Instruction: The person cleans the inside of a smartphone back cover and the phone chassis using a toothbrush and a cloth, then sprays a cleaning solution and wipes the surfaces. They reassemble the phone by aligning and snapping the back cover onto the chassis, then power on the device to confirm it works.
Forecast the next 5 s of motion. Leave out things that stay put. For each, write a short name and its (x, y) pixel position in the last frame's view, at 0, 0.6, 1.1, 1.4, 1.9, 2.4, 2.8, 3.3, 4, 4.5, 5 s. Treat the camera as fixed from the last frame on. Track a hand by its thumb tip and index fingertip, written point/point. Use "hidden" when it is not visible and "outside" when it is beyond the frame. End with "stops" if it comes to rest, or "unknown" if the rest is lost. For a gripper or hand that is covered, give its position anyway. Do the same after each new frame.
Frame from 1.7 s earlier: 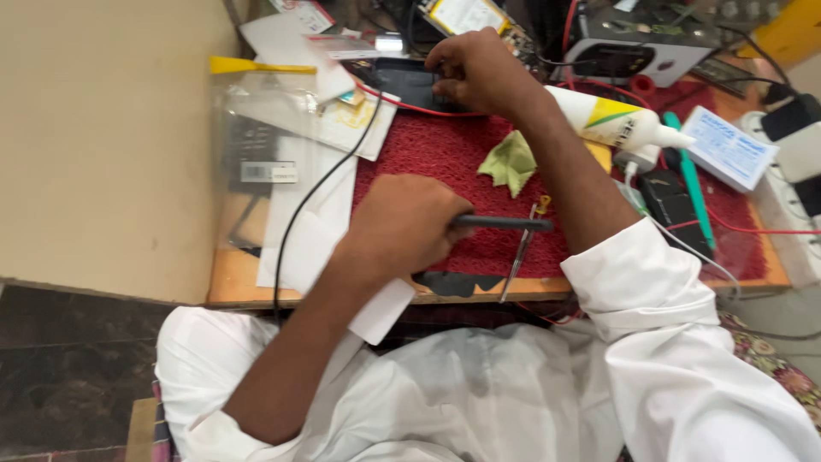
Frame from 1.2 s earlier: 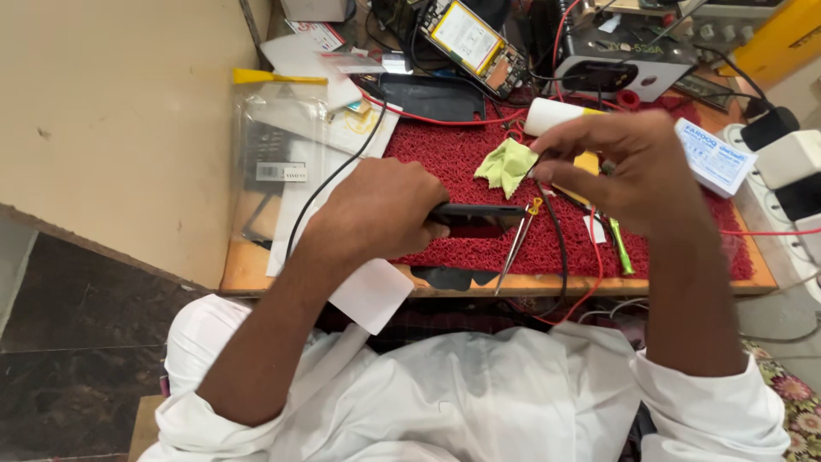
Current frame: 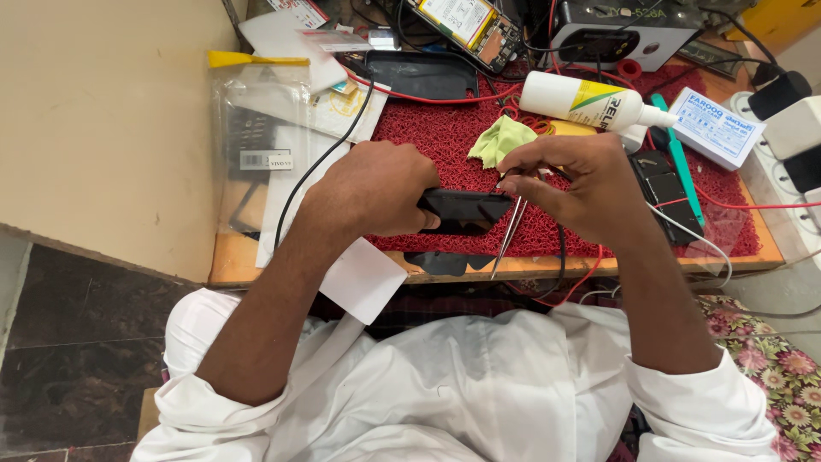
black smartphone: (453, 210) (449, 209) (448, 211) (458, 197) (455, 249) (451, 252) (465, 247) (459, 239) (457, 242) (471, 241) (473, 239)
left hand: (426, 230)/(413, 209) (423, 233)/(407, 211) (420, 233)/(403, 215) (436, 222)/(422, 210) (446, 212)/(458, 194) (450, 220)/(459, 205) (427, 191)/(471, 200) (383, 184)/(465, 178) (384, 187)/(482, 195) (449, 258)/(451, 185) (395, 194)/(462, 186)
right hand: (506, 188)/(506, 168) (493, 199)/(503, 185) (482, 227)/(491, 200) (542, 222)/(567, 169) (466, 313)/(514, 249) (467, 310)/(500, 237) (480, 301)/(524, 226) (468, 336)/(505, 227) (469, 322)/(477, 242) (505, 309)/(484, 242) (470, 325)/(489, 235)

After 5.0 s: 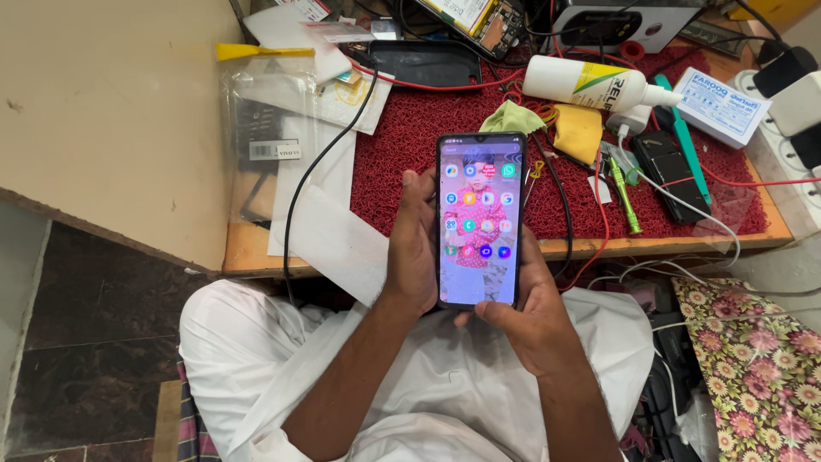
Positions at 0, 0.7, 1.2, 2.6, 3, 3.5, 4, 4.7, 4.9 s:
black smartphone: (480, 221) (479, 215) (483, 216) (483, 212) (485, 221) (469, 216) (444, 232) (440, 218) (441, 212)
left hand: (403, 177)/(468, 169) (427, 186)/(458, 151) (442, 190)/(465, 149) (463, 197)/(455, 146) (495, 229)/(455, 152) (476, 231)/(447, 158) (432, 216)/(445, 171) (416, 189)/(444, 162) (419, 183)/(440, 161)
right hand: (479, 305)/(496, 217) (472, 296)/(511, 206) (475, 305)/(529, 204) (487, 303)/(516, 203) (587, 313)/(602, 180) (493, 295)/(497, 241) (521, 305)/(538, 232) (523, 245)/(521, 200) (482, 264)/(479, 227)

